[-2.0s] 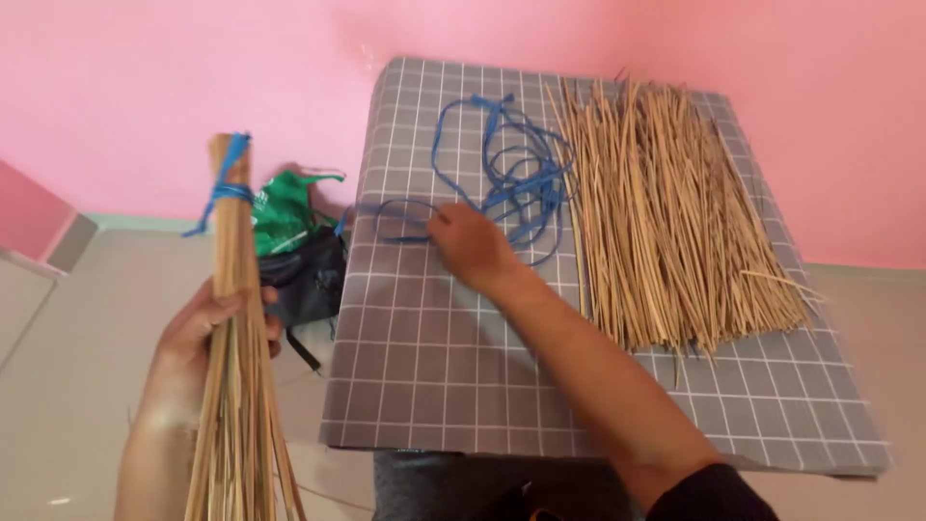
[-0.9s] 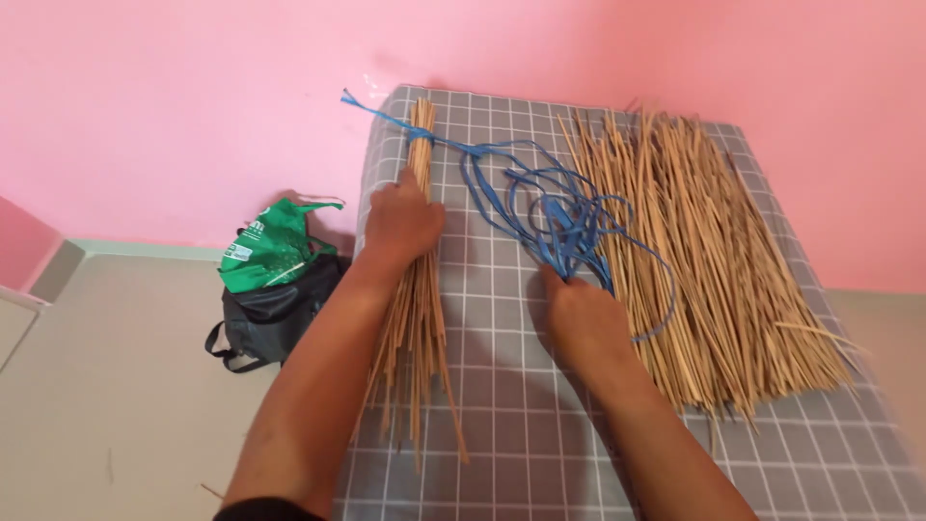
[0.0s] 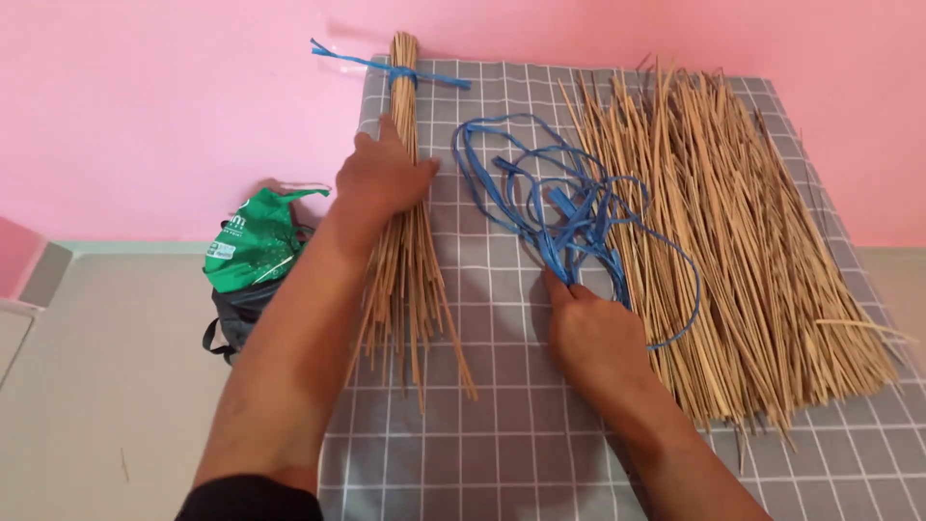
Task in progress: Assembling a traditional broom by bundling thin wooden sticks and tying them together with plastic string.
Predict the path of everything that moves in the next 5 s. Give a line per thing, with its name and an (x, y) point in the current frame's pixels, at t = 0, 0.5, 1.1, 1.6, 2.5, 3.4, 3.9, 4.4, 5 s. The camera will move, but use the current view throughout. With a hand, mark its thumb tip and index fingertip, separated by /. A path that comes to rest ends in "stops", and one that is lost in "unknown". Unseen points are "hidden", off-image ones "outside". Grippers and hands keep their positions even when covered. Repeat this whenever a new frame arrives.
tangle of blue plastic string: (564, 217) (578, 212) (611, 215) (577, 215) (541, 231) stops
untied bunch of thin sticks: hidden hidden hidden hidden hidden (691, 250) (687, 240) (727, 235) (748, 231)
left hand: (427, 164)/(382, 122) (620, 385)/(612, 385) (778, 236)/(759, 292) (622, 217)/(636, 258) (588, 307)/(603, 273) (647, 335)/(648, 294) (662, 352)/(669, 321) (649, 337)/(645, 301) (649, 335)/(647, 308)
right hand: (568, 312)/(550, 278) (540, 338)/(528, 311) (605, 302)/(575, 305) (571, 297)/(541, 330) (730, 329)/(737, 299) (680, 358)/(713, 287) (685, 341)/(718, 279) (729, 349)/(765, 271) (751, 335)/(776, 263)

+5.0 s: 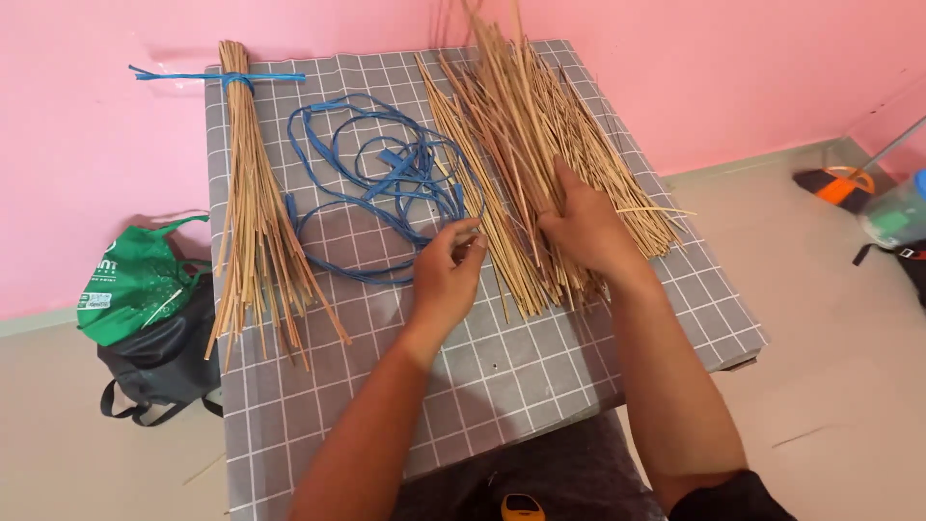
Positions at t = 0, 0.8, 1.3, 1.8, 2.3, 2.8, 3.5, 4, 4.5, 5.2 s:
untied bunch of thin sticks: (528, 145) (519, 147) (518, 120) (345, 125) (426, 147) (424, 151) (573, 156) (450, 143) (434, 131) (403, 139)
left hand: (482, 242)/(481, 225) (481, 246)/(479, 230) (470, 221)/(478, 217) (418, 189)/(441, 199) (460, 247)/(454, 280) (462, 254)/(454, 301) (492, 289)/(478, 297) (451, 258)/(456, 295) (441, 252)/(451, 287) (442, 253)/(461, 267)
right hand: (546, 221)/(558, 167) (547, 205)/(555, 208) (545, 192)/(539, 200) (446, 247)/(454, 206) (535, 214)/(510, 201) (563, 204)/(526, 199) (459, 252)/(427, 275) (564, 229)/(569, 222) (548, 255)/(563, 241) (473, 272)/(464, 259)

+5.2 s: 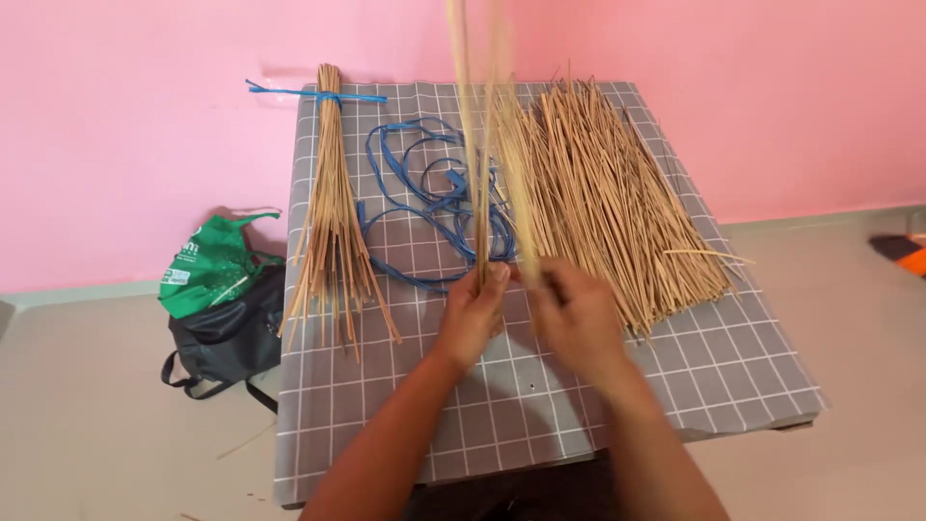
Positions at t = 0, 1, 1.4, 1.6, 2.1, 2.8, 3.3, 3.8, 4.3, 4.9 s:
untied bunch of thin sticks: (480, 159) (416, 161) (428, 159) (455, 163) (470, 165) (466, 166) (453, 169) (443, 164) (424, 161) (359, 137)
left hand: (502, 266)/(517, 282) (466, 246)/(487, 275) (473, 254)/(489, 276) (496, 253)/(514, 273) (498, 274)/(517, 270) (486, 264)/(501, 288) (486, 284)/(482, 275) (478, 265)/(496, 279) (466, 250)/(506, 255) (460, 244)/(488, 273)
right hand: (531, 287)/(524, 273) (500, 293)/(490, 246) (534, 256)/(521, 244) (520, 266)/(503, 256) (602, 249)/(590, 239) (591, 268)/(607, 257) (631, 265)/(629, 243) (500, 286)/(491, 273) (477, 297)/(485, 289) (510, 276)/(517, 247)

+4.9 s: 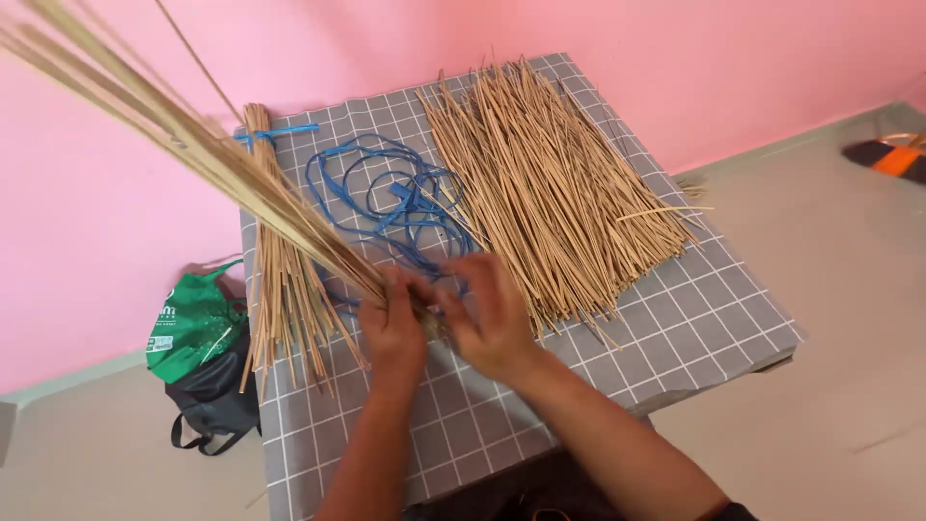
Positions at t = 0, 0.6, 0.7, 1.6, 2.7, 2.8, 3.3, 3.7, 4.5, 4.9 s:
untied bunch of thin sticks: (253, 188) (500, 140) (498, 150) (431, 161) (339, 193) (344, 195) (305, 207) (229, 271) (487, 169) (492, 167)
left hand: (389, 269)/(425, 291) (465, 325)/(452, 314) (466, 330)/(447, 315) (456, 288)/(466, 296) (432, 283)/(451, 288) (434, 279)/(452, 281) (429, 272)/(450, 280) (369, 273)/(416, 284) (484, 322)/(476, 307) (468, 304)/(463, 292)
right hand: (437, 294)/(438, 262) (378, 277)/(367, 268) (379, 278)/(366, 271) (527, 251)/(539, 241) (421, 304)/(415, 308) (418, 302)/(406, 308) (434, 290)/(418, 250) (466, 294)/(428, 246) (416, 332)/(416, 276) (428, 325)/(442, 321)

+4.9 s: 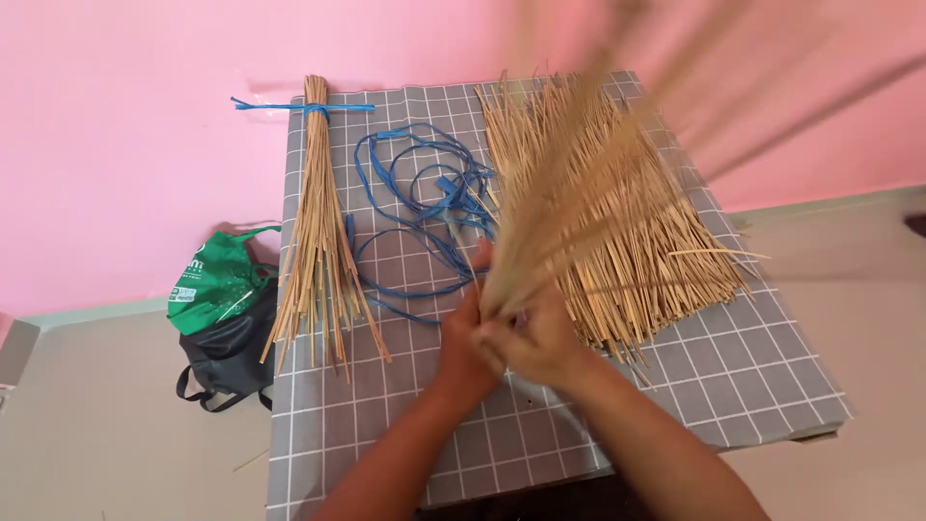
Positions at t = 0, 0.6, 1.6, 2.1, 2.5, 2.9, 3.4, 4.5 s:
untied bunch of thin sticks: (564, 181) (507, 176) (467, 183) (431, 190) (488, 190) (469, 189) (484, 188) (467, 190)
left hand: (513, 316)/(509, 302) (505, 302)/(520, 302) (502, 299)/(515, 295) (494, 288)/(495, 283) (526, 306)/(515, 308) (506, 309)/(506, 307) (505, 312)/(523, 297) (509, 303)/(528, 314)
right hand: (477, 331)/(488, 329) (595, 258)/(609, 240) (628, 231)/(631, 231) (495, 284)/(485, 277) (499, 282)/(498, 283) (499, 285)/(490, 271) (574, 268)/(589, 271) (551, 249)/(554, 240)

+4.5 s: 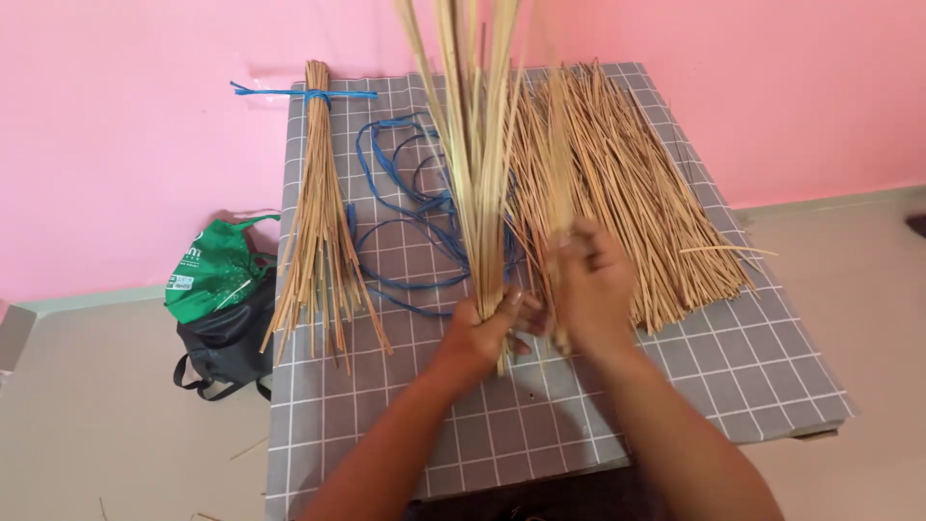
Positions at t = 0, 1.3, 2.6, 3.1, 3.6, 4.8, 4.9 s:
untied bunch of thin sticks: (477, 174) (500, 175) (467, 179) (479, 178) (441, 177) stops
left hand: (518, 289)/(536, 301) (523, 338)/(526, 318) (522, 295)/(516, 296) (514, 297)/(525, 295) (494, 281)/(509, 298) (512, 302)/(525, 292) (511, 303)/(523, 292)
right hand: (562, 234)/(565, 225) (475, 297)/(474, 259) (594, 256)/(601, 246) (605, 244)/(611, 248) (564, 248)/(559, 240) (612, 246)/(621, 250) (621, 245)/(626, 253)

